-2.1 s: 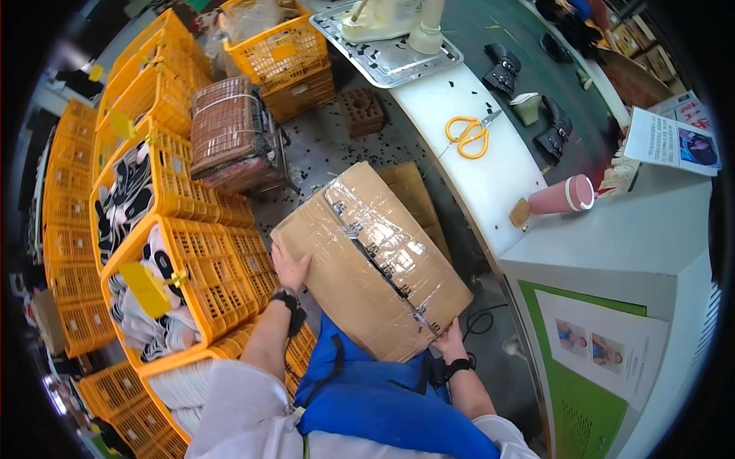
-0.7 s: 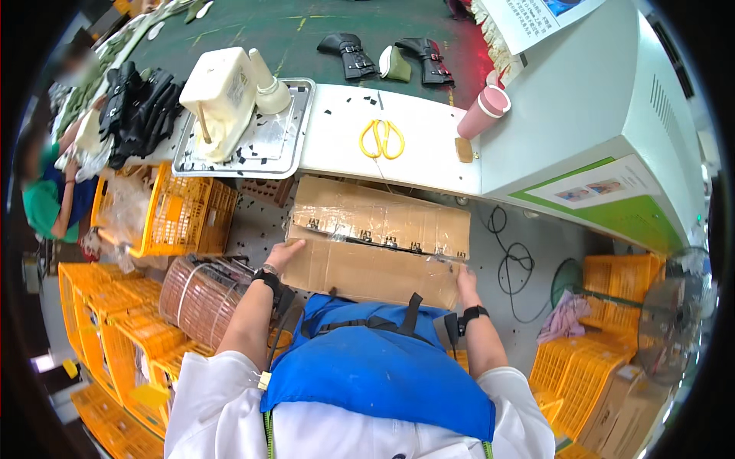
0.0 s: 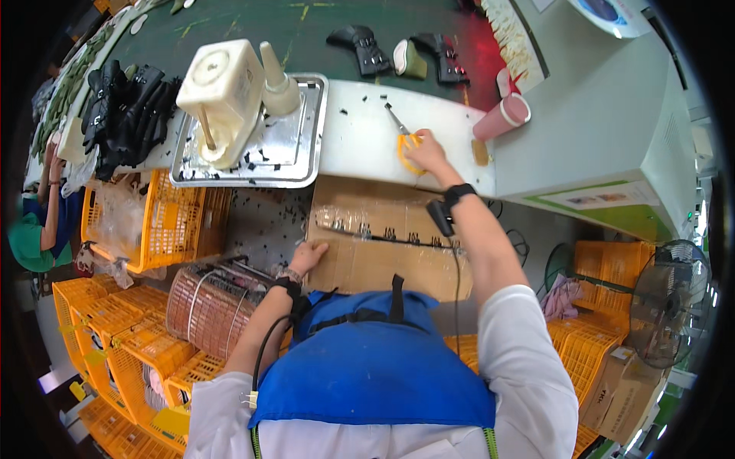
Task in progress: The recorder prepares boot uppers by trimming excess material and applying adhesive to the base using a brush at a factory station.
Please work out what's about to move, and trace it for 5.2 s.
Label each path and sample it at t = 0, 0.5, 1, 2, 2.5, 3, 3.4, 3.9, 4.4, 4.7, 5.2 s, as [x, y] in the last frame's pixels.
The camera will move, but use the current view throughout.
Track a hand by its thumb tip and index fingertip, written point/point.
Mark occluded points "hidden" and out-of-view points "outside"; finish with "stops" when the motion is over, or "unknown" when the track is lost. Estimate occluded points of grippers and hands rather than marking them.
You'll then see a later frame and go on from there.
yellow-handled scissors: [405, 140] [418, 248] [402, 242] [557, 316] [501, 273] [485, 257] [517, 222] [387, 128] [408, 154] stops
left hand: [327, 246]/[320, 247] [320, 254]/[314, 253] [319, 255]/[313, 255] [410, 262]/[395, 249] [395, 275]/[392, 272] [403, 308]/[400, 302] [330, 256]/[326, 236] [289, 319]/[282, 313] [318, 250]/[318, 244] [382, 242]/[396, 231] [435, 233]/[447, 214]
right hand: [410, 150]/[418, 132] [415, 262]/[405, 246] [405, 255]/[392, 247] [544, 316]/[552, 305] [499, 284]/[494, 267] [479, 270]/[473, 258] [503, 223]/[505, 205] [392, 135]/[399, 121] [428, 240]/[431, 231] [391, 350]/[387, 348] [410, 322]/[407, 321]

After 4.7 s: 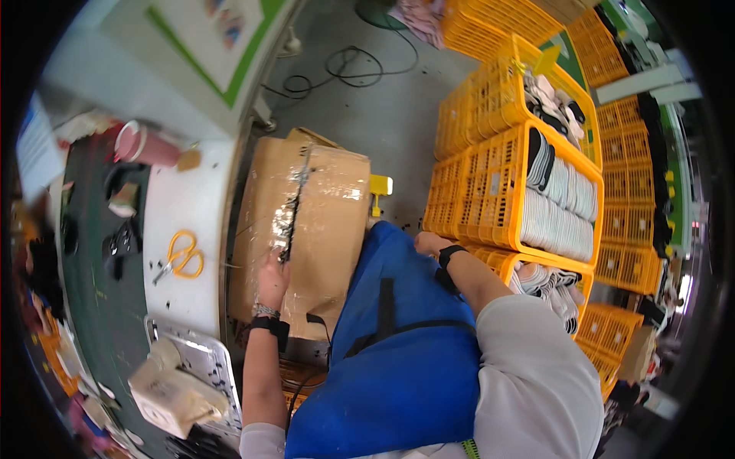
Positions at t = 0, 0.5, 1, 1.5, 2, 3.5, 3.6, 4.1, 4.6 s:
yellow clip-on tag marked 10: [380, 186] [380, 186] [383, 188] [392, 147] [347, 130] [422, 93] [429, 96] [527, 139] [565, 181]
left hand: [288, 266]/[278, 248] [289, 195]/[269, 180] [262, 217]/[242, 216] [271, 178]/[260, 171] [304, 230]/[285, 215] [426, 216]/[420, 200] [432, 212]/[426, 197] [423, 222]/[426, 198] [310, 260]/[302, 245]
right hand: [422, 248]/[421, 250] [402, 209]/[401, 210] [378, 206]/[380, 206] [386, 169]/[384, 169] [332, 160]/[335, 163] [431, 169]/[418, 139] [438, 168]/[420, 147] [466, 192]/[468, 167] [520, 178]/[535, 187]

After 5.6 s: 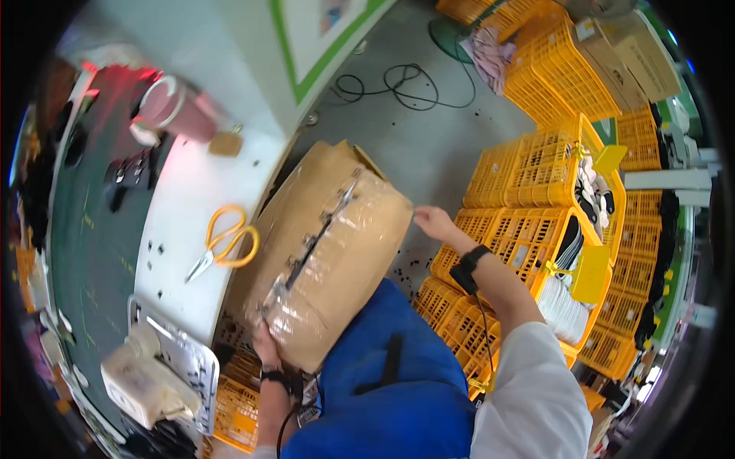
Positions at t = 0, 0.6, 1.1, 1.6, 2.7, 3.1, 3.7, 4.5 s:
taped cardboard box: [322, 252] [312, 256] [316, 258] [311, 262] hidden hidden [319, 261] outside
yellow clip-on tag marked 1: [485, 389] [485, 389] [485, 389] [485, 389] [390, 297] [399, 297] [464, 281] outside
right hand: [420, 221]/[421, 212] [636, 300]/[633, 294] [516, 299]/[516, 288] [441, 343]/[442, 343] [389, 294]/[390, 294] [398, 294]/[396, 294] [496, 288]/[493, 279] [502, 328]/[485, 312]

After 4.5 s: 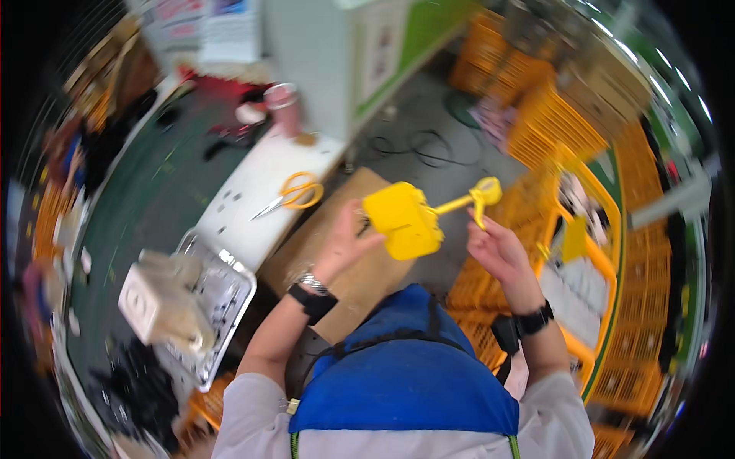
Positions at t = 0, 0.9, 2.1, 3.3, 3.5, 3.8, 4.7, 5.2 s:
yellow clip-on tag marked 1: [404, 220] [531, 302] [569, 309] [553, 354] [552, 368] [538, 381] [509, 376] [513, 373]
left hand: [384, 240]/[363, 201] [477, 263]/[483, 261] [479, 304]/[493, 292] [517, 340]/[528, 336] [505, 320]/[519, 308] [463, 300]/[473, 291] [416, 284]/[422, 275] [397, 282]/[403, 275]
right hand: [485, 220]/[471, 212] [486, 316]/[503, 299] [473, 342]/[469, 325] [490, 347]/[504, 339] [512, 361]/[516, 361] [509, 367]/[512, 372] [497, 384]/[505, 383] [493, 381]/[493, 383]

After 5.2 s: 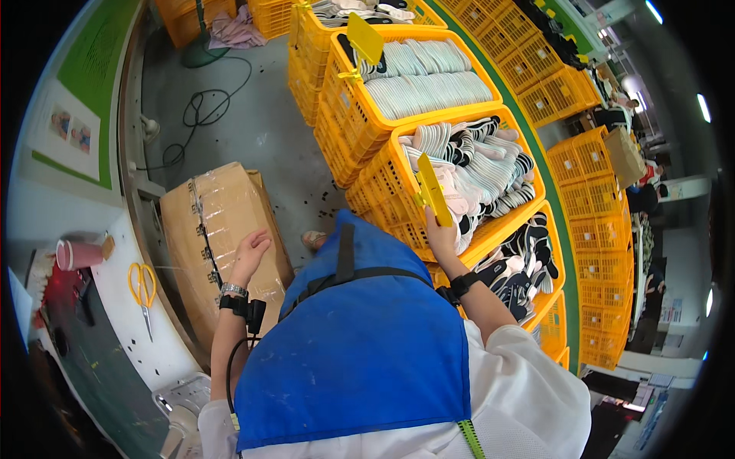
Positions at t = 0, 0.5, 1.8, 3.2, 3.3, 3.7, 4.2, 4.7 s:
taped cardboard box: [218, 247] [194, 288] [212, 310] stops
yellow-handled scissors: [144, 293] [144, 293] [148, 294] [150, 337] stops
left hand: [267, 243]/[266, 231] [247, 327]/[238, 324] [297, 367]/[287, 367] [326, 450]/[317, 450] [329, 454]/[320, 454] outside outside outside
right hand: [429, 211]/[432, 211] [313, 245]/[318, 240] [152, 270]/[136, 271] unknown

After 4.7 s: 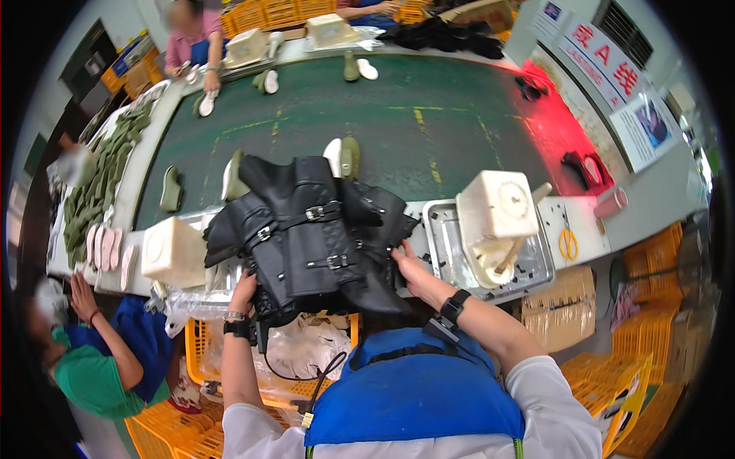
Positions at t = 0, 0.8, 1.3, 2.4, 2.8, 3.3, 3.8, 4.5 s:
taped cardboard box: [558, 310] [558, 310] [565, 310] [576, 305] stops
black buckled boot upper: [316, 227] [312, 217] [312, 217] [312, 217] [305, 225] [432, 238] [538, 232] [596, 333]
left hand: [259, 273]/[261, 267] [422, 283]/[428, 270] [504, 304]/[505, 290] [412, 273]/[415, 260] [296, 250]/[270, 250] [416, 270]/[413, 259] [545, 247]/[542, 205] [641, 278]/[639, 276]
right hand: [391, 247]/[400, 242] [504, 350]/[502, 357] [511, 348]/[532, 344] [490, 275]/[482, 271] [418, 289]/[409, 284] [486, 194]/[479, 173] [578, 216]/[564, 206] [606, 317]/[599, 305]

